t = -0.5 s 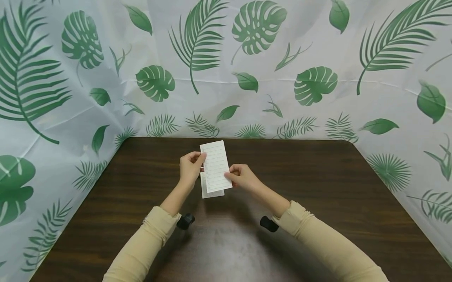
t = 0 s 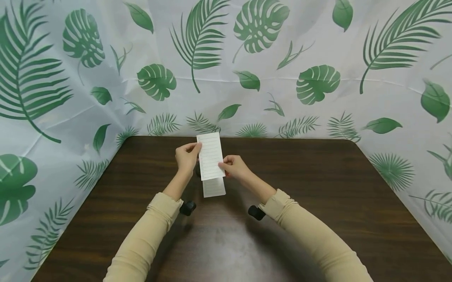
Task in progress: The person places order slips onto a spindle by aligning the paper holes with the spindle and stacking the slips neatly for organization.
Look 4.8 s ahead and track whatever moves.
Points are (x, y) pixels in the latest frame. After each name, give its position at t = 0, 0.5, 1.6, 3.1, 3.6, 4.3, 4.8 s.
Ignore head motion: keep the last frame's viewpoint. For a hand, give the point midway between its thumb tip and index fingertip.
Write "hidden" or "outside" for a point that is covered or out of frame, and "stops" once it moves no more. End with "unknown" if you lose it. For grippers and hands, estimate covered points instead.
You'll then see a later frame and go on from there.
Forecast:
white lined order slip: (210, 156) (210, 155) (211, 156) (213, 165) (213, 172) (214, 176) (215, 177)
left hand: (208, 143) (208, 142) (210, 143) (211, 153) (211, 160) (212, 165) (212, 166)
right hand: (228, 166) (226, 163) (227, 164) (229, 173) (229, 179) (231, 183) (232, 184)

